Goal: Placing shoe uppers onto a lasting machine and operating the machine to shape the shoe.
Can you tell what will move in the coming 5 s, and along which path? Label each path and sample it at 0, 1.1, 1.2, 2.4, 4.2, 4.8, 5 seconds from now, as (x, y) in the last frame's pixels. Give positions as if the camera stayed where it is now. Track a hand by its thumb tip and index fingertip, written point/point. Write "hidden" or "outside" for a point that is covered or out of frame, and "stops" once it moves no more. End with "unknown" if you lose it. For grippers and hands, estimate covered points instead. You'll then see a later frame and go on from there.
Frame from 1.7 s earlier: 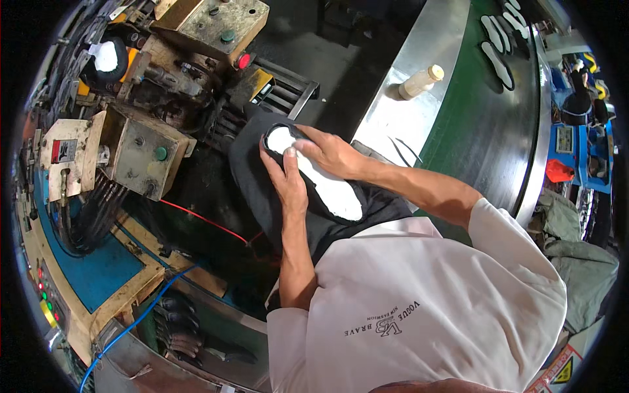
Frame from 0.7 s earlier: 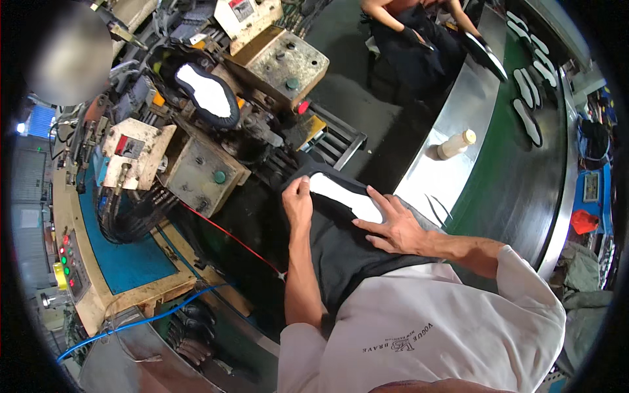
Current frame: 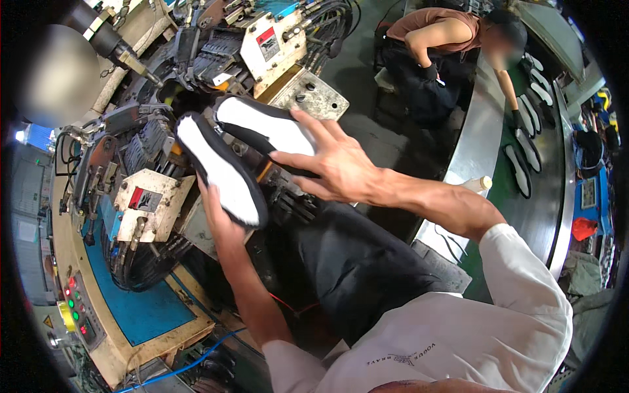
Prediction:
black lasted shoe with white insole: (221, 169) (312, 292) (309, 292) (259, 340) outside hidden hidden
black lasted shoe with white insole: (270, 131) (214, 131) (208, 128) hidden hidden (295, 135) (295, 135)
left hand: (209, 183)/(209, 164) (293, 299)/(311, 279) (293, 298)/(312, 278) (275, 342)/(260, 341) (278, 311)/(275, 302) (413, 244)/(418, 237) (399, 247)/(406, 239)
right hand: (304, 179)/(279, 157) (232, 168)/(213, 145) (228, 162)/(209, 141) (301, 166)/(278, 159) (411, 223)/(405, 216) (492, 271)/(491, 269) (484, 293)/(486, 297)

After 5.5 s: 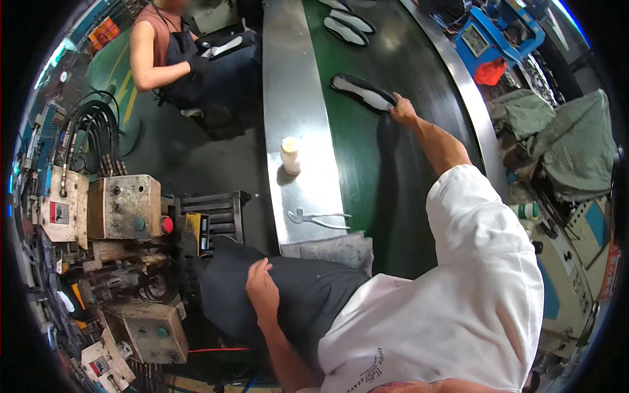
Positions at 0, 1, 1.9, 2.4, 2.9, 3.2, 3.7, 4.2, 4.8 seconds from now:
black lasted shoe with white insole: (67, 303) (67, 303) (67, 303) (67, 303) (67, 303) (67, 303) (67, 303) (82, 334) (143, 392)
black lasted shoe with white insole: (364, 92) (376, 199) (230, 330) (223, 319) (246, 309) (251, 308) (233, 306) (145, 282) (92, 287)
left hand: (263, 272)/(265, 260) (272, 244)/(273, 235) (248, 344)/(199, 332) (226, 352)/(175, 326) (213, 316)/(206, 294) (221, 318)/(211, 298) (210, 305)/(209, 302) (101, 311)/(104, 299) (186, 374)/(179, 347)
right hand: (389, 107)/(392, 92) (375, 203)/(382, 181) (255, 309)/(212, 295) (250, 314)/(205, 291) (231, 289)/(232, 289) (233, 295)/(231, 279) (282, 319)/(248, 323) (206, 292)/(175, 287) (120, 310)/(99, 307)

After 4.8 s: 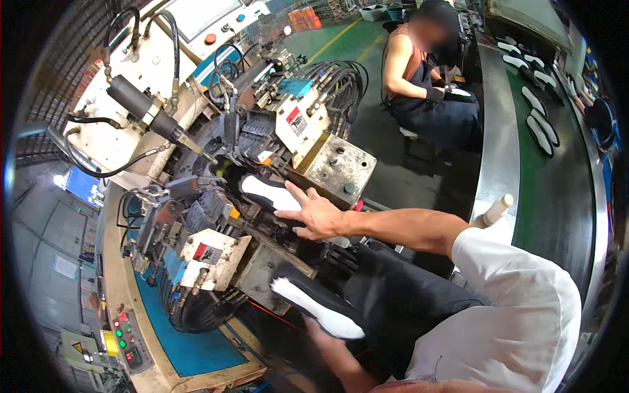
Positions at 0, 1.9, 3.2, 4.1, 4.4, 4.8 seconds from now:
black lasted shoe with white insole: (317, 305) (329, 352) outside outside stops
black lasted shoe with white insole: (273, 196) hidden hidden (257, 212) stops
left hand: (307, 320)/(311, 297) (346, 363)/(325, 360) outside (370, 289)/(360, 280) (372, 288)/(363, 278) (374, 284)/(362, 274)
right hand: (299, 232)/(277, 215) (297, 212)/(274, 202) (406, 241)/(399, 237) (384, 274)/(377, 260) (387, 271)/(379, 258) (389, 262)/(381, 250)

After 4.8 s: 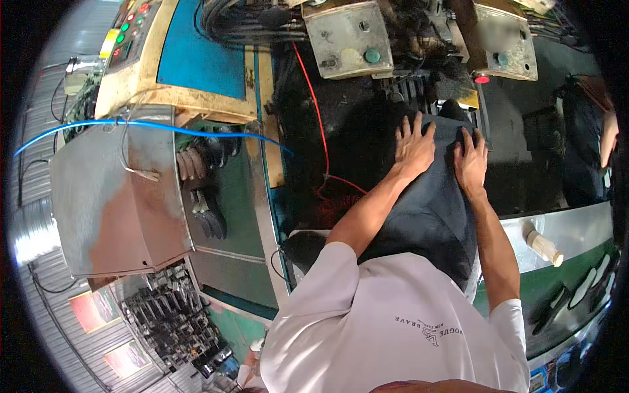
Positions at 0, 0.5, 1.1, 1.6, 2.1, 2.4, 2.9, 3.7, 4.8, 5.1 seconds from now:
black lasted shoe with white insole: hidden hidden hidden outside (413, 49) (299, 168) (221, 209) (208, 193) hidden hidden
left hand: (430, 143)/(430, 123) (434, 144)/(432, 125) (399, 74)/(398, 68) outside (408, 93)/(388, 48) (306, 190)/(280, 166) (236, 220)/(219, 204) (219, 213)/(209, 206) (499, 244)/(507, 254) (483, 246)/(488, 256)
right hand: (461, 145)/(467, 130) (461, 147)/(468, 129) (448, 144)/(455, 128) (452, 146)/(460, 132) (462, 146)/(468, 129) (464, 144)/(468, 129) (466, 142)/(469, 127) (469, 146)/(472, 131) (485, 264)/(490, 257) (505, 326)/(511, 330)

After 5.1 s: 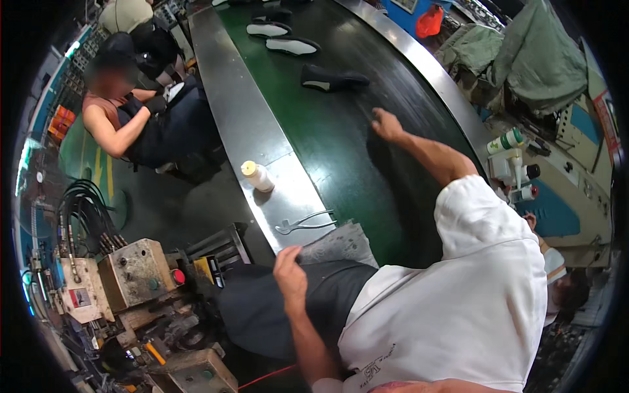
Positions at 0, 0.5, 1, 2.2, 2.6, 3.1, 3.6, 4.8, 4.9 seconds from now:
black lasted shoe with white insole: (334, 80) (323, 81) (356, 137) (262, 351) (263, 349) (267, 345) (269, 329) (248, 322) (248, 321)
left hand: (292, 260)/(298, 249) (267, 281)/(269, 272) (268, 262)/(270, 254) (233, 341)/(223, 333) (233, 341)/(225, 332) (237, 340)/(225, 334) (251, 333)/(242, 319) (225, 331)/(226, 327) (227, 332)/(228, 327)
right hand: (373, 122)/(373, 109) (344, 99)/(347, 80) (372, 156)/(374, 148) (254, 343)/(228, 323) (257, 343)/(228, 326) (247, 335)/(231, 323) (258, 318)/(246, 302) (293, 316)/(271, 330) (292, 318)/(271, 332)

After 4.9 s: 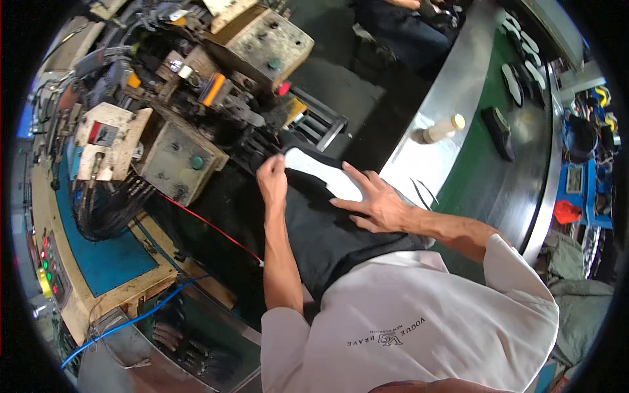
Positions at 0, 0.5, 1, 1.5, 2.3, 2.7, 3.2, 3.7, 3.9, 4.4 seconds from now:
black lasted shoe with white insole: (326, 175) (200, 52) (188, 56) (183, 64) (156, 40) (146, 39) (154, 43) stops
left hand: (280, 158)/(281, 157) (285, 124)/(275, 115) (279, 150)/(268, 141) (280, 148)/(265, 135) (277, 148)/(270, 137) (290, 148)/(285, 143) (133, 192)/(128, 187) (112, 189)/(110, 186) stops
right hand: (356, 217)/(335, 204) (238, 90)/(207, 73) (216, 93)/(190, 79) (210, 107)/(185, 84) (163, 73)/(146, 56) (149, 74)/(136, 60) (284, 149)/(280, 132) (290, 155)/(293, 146) stops

